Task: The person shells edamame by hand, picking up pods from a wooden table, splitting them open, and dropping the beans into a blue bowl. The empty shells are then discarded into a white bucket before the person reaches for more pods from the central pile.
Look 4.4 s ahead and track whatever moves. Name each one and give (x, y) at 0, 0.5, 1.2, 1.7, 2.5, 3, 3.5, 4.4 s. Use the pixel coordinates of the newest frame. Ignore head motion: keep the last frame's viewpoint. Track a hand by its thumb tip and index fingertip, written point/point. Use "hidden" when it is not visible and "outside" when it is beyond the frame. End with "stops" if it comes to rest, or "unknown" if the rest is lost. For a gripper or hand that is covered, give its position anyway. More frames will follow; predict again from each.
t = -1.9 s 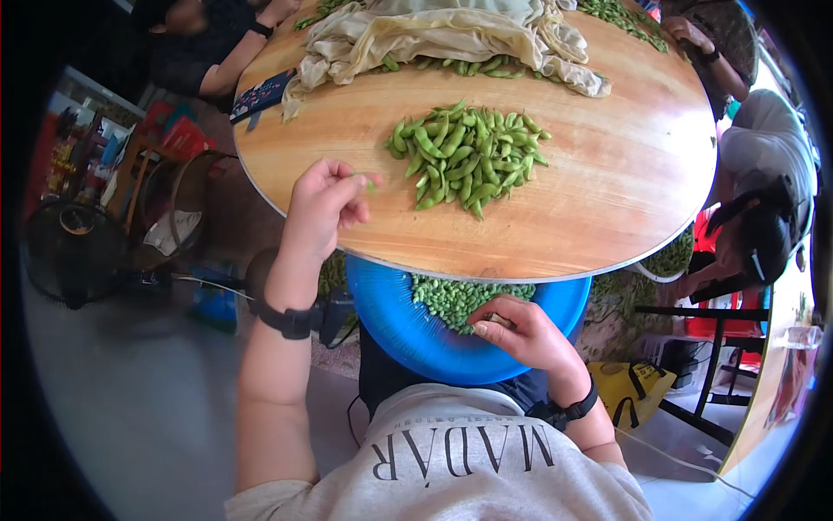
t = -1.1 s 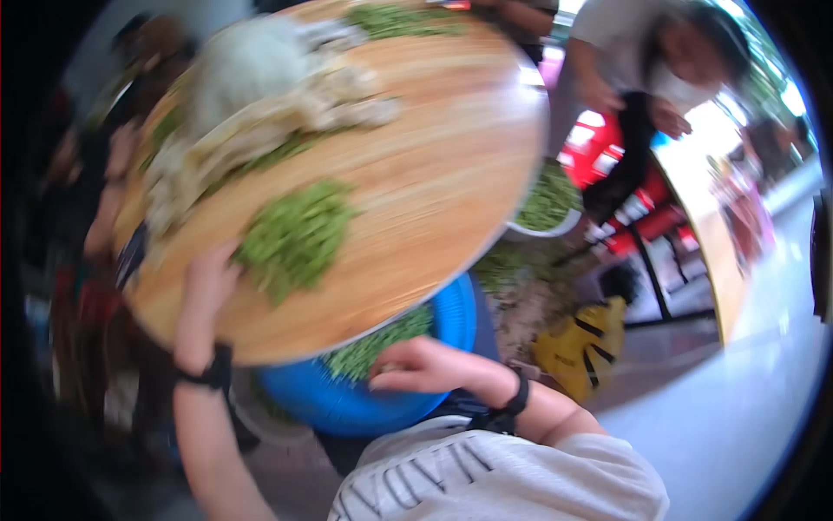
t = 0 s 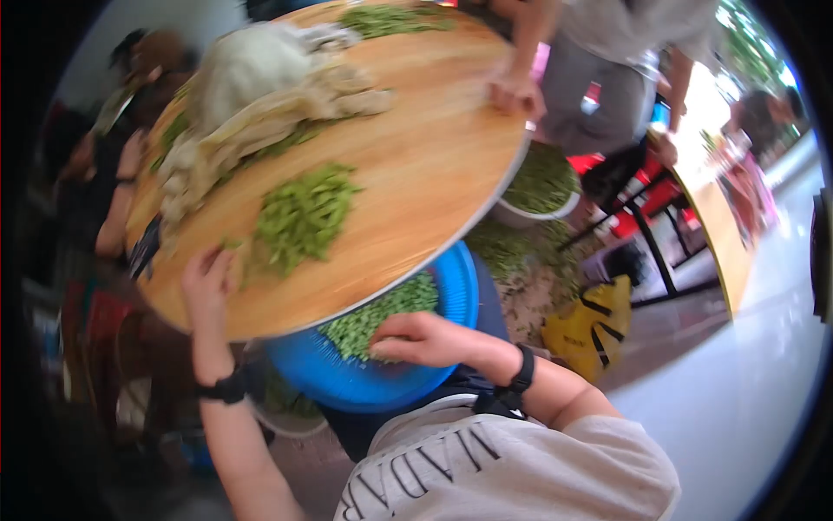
green edamame pod: hidden (241, 253) (305, 317) (315, 335) (331, 342) (332, 344) (340, 349) (360, 356)
left hand: (226, 252)/(224, 244) (244, 270)/(239, 260) (312, 334)/(299, 324) (321, 348)/(309, 340) (338, 352)/(330, 347) (336, 352)/(329, 343) (343, 353)/(339, 350) (346, 343)/(355, 357)
right hand: (379, 352)/(376, 349) (353, 329)/(355, 335) (310, 297)/(321, 325) (318, 317)/(335, 341) (335, 329)/(346, 353) (334, 341)/(349, 355) (340, 348)/(356, 360) (365, 349)/(365, 346)

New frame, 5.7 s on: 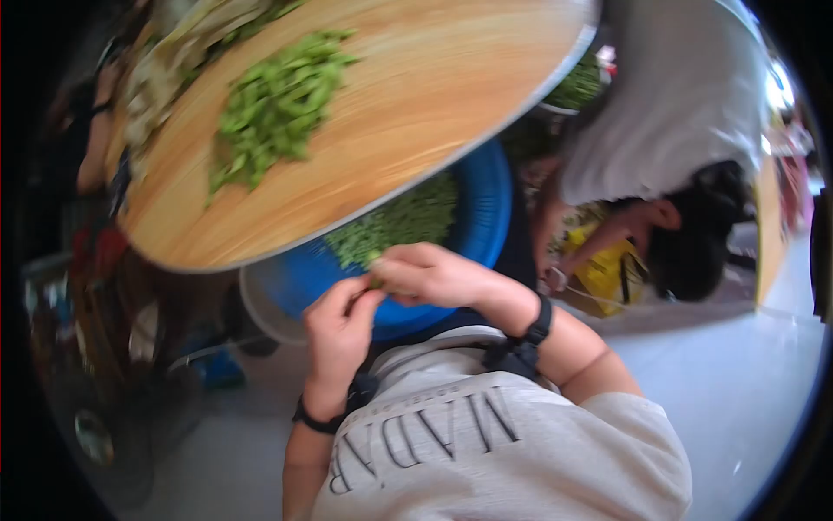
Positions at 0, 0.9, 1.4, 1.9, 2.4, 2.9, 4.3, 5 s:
green edamame pod: (374, 277) (366, 287) (337, 299) hidden hidden hidden hidden hidden
green edamame pod: (203, 192) (203, 192) (203, 192) (202, 193) (258, 264) (287, 273) (331, 279) (345, 277)
left hand: (371, 290)/(370, 281) (354, 294)/(357, 296) (328, 319)/(327, 312) (198, 215)/(184, 202) (231, 281)/(234, 271) (287, 290)/(284, 262) (322, 279)/(333, 283) (336, 263)/(349, 271)
right hand: (376, 263)/(382, 293) (370, 318)/(394, 300) (352, 312)/(354, 308) (354, 292)/(357, 277) (269, 261)/(283, 266) (302, 266)/(309, 278) (323, 280)/(345, 290) (349, 274)/(349, 257)

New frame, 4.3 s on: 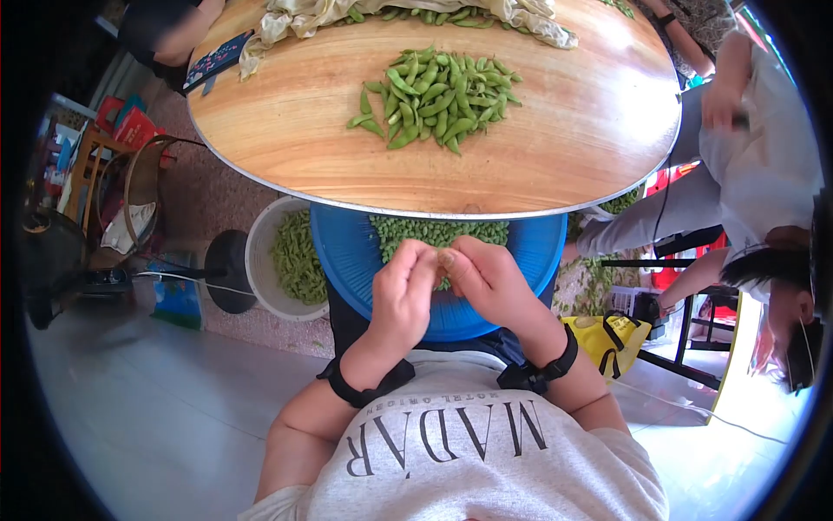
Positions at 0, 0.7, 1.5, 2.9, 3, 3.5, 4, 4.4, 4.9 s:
green edamame pod: (440, 258) (440, 262) (424, 270) (402, 296) (403, 296) (289, 263) hidden hidden hidden
green edamame pod: (359, 120) (359, 120) (359, 120) (359, 120) (359, 120) (359, 120) (354, 121) (416, 249) (416, 249)
left hand: (435, 254)/(439, 262) (433, 249)/(437, 260) (424, 272)/(422, 257) (406, 287)/(399, 274) (403, 287)/(399, 275) (280, 260)/(277, 256) (342, 120)/(342, 115) (412, 256)/(418, 244) (423, 265)/(424, 238)
right hand: (444, 254)/(449, 272) (454, 261)/(458, 248) (457, 257)/(455, 246) (413, 294)/(420, 291) (411, 292)/(418, 287) (459, 269)/(468, 265) (470, 280)/(467, 269) (436, 249)/(436, 247) (461, 243)/(440, 262)

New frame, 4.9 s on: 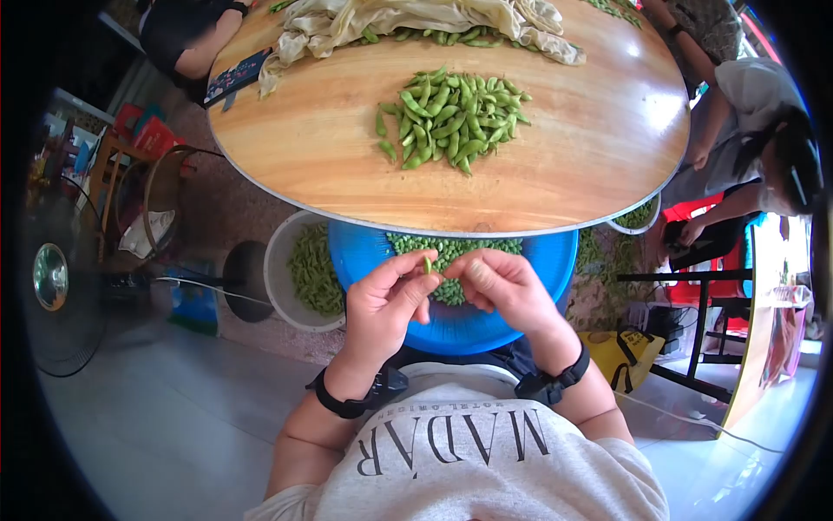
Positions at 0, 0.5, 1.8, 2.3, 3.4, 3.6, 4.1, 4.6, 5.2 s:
green edamame pod: (428, 266) (438, 281) (447, 297) (441, 291) hidden hidden hidden hidden hidden
green edamame pod: (388, 150) hidden hidden hidden (375, 180) (404, 233) (437, 276) (427, 271) (427, 270)
left hand: (433, 282)/(435, 256) (441, 292)/(445, 281) (433, 288)/(432, 297) (428, 283)/(434, 289) (375, 184)/(383, 176) (388, 233)/(403, 219) (430, 287)/(432, 276) (427, 277)/(431, 274) (421, 268)/(430, 275)
right hand: (470, 260)/(450, 278) (452, 271)/(453, 301) (467, 306)/(483, 299) (457, 298)/(464, 293) (476, 290)/(471, 286) (470, 270)/(449, 276) (445, 263)/(440, 290) (433, 264)/(437, 287) (429, 264)/(435, 288)

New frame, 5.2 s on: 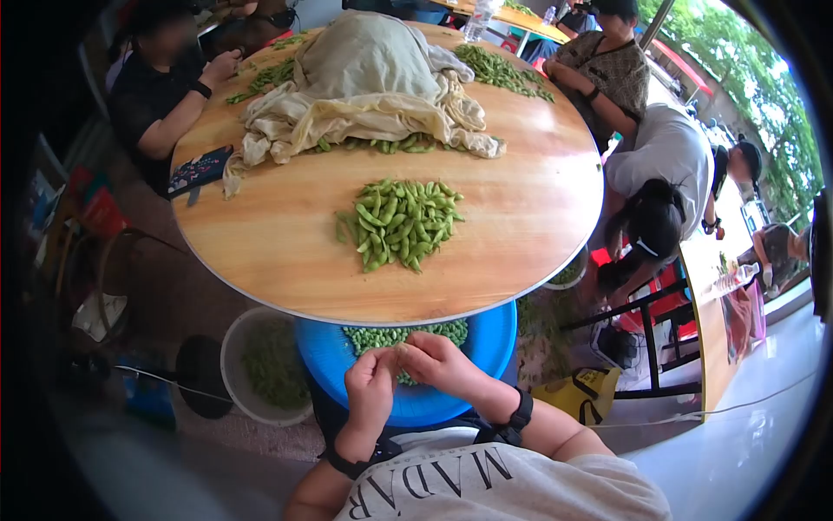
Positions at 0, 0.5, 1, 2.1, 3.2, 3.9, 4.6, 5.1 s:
green edamame pod: (396, 354) (401, 374) hidden hidden hidden hidden hidden hidden
green edamame pod: (341, 229) (341, 229) (341, 229) (403, 336) (405, 369) (416, 372) (393, 369) (389, 372)
left hand: (391, 353)/(400, 358) (398, 366)/(402, 373) (261, 333)/(261, 303) (402, 342)/(399, 335) (396, 362)/(398, 366) (414, 376)/(409, 376) (408, 369)/(403, 369) (389, 372)/(390, 369)
right hand: (400, 348)/(407, 367) (404, 372)/(410, 360) (423, 375)/(425, 367) (415, 320)/(412, 344) (410, 378)/(416, 358) (415, 363)/(422, 367) (414, 361)/(423, 365) (420, 369)/(427, 374)

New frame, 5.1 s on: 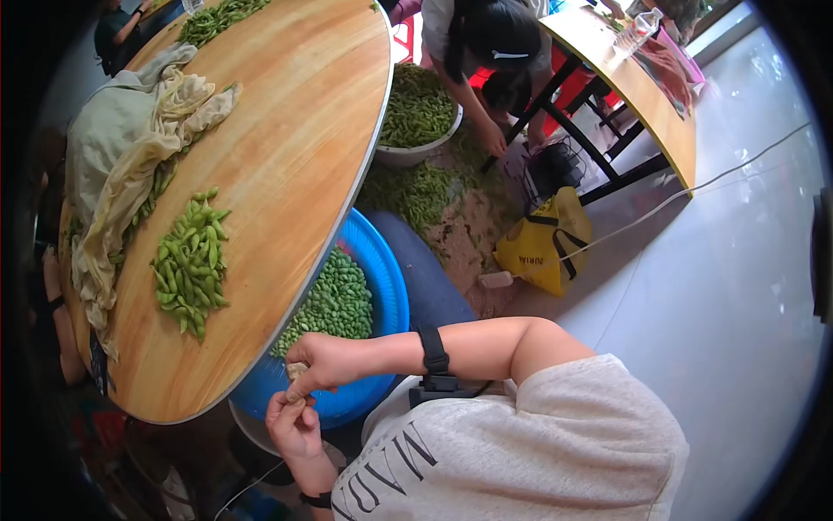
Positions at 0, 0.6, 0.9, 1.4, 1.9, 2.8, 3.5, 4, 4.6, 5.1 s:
green edamame pod: hidden hidden hidden (197, 331) (191, 327) (296, 398) (307, 392) (311, 394) (315, 396) (306, 399)
left hand: (292, 399)/(290, 396) (292, 392)/(292, 396) (288, 402)/(287, 401) (219, 456)/(211, 454) (198, 334)/(188, 330) (296, 409)/(294, 398) (311, 393)/(315, 386) (298, 388)/(312, 392) (312, 400)/(318, 393) (302, 396)/(307, 396)
right hand: (292, 397)/(307, 390) (299, 394)/(304, 386) (298, 388)/(295, 389) (299, 379)/(303, 372) (315, 478)/(308, 476) (285, 388)/(306, 408) (307, 387)/(324, 391) (328, 400)/(337, 385) (319, 394)/(325, 385) (307, 402)/(305, 391)

